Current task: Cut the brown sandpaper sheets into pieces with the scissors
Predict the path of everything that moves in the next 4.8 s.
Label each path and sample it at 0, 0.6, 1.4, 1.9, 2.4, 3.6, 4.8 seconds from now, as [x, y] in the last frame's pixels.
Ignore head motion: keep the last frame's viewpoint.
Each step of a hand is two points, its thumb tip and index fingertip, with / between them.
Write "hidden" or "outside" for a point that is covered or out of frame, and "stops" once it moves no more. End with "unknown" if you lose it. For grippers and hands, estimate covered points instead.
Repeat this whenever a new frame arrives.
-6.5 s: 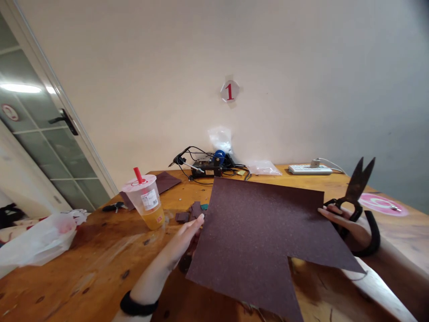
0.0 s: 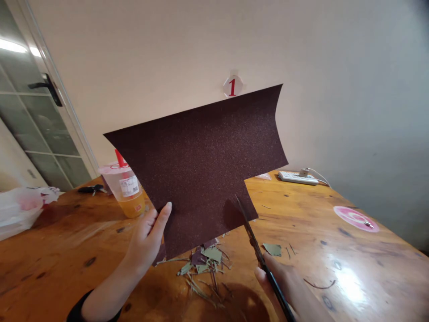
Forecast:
large notched brown sandpaper sheet: [202, 170] [200, 167] [206, 182] [208, 179] [209, 178] [210, 183] [209, 184]
left hand: [170, 207]/[154, 229] [170, 207]/[154, 229] [182, 205]/[171, 221] [178, 210]/[162, 228] [177, 211]/[162, 229] [184, 209]/[167, 227] [188, 209]/[166, 229]
right hand: [253, 265]/[257, 287] [253, 265]/[265, 285] [254, 266]/[259, 286] [253, 264]/[256, 284] [253, 266]/[255, 284] [252, 261]/[259, 282] [250, 259]/[255, 278]

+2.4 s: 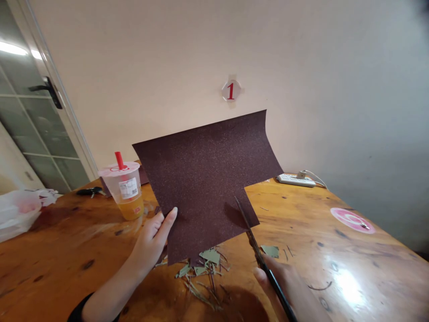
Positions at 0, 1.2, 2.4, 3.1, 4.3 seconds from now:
large notched brown sandpaper sheet: [207, 181] [209, 185] [208, 186] [210, 190] [214, 193]
left hand: [176, 214]/[161, 231] [183, 211]/[166, 229] [187, 211]/[165, 231] [187, 216]/[168, 234] [193, 218]/[173, 239]
right hand: [251, 268]/[253, 286] [250, 263]/[257, 284] [248, 260]/[253, 280] [248, 252]/[263, 281] [249, 252]/[252, 275]

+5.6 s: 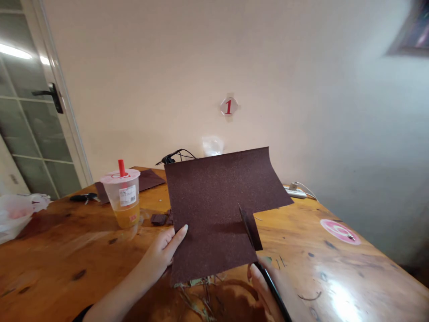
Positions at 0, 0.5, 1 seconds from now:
left hand: [192, 226]/[176, 246] [190, 230]/[181, 249] [191, 231]/[179, 254]
right hand: [250, 265]/[245, 280] [250, 258]/[253, 287] [249, 258]/[250, 288]

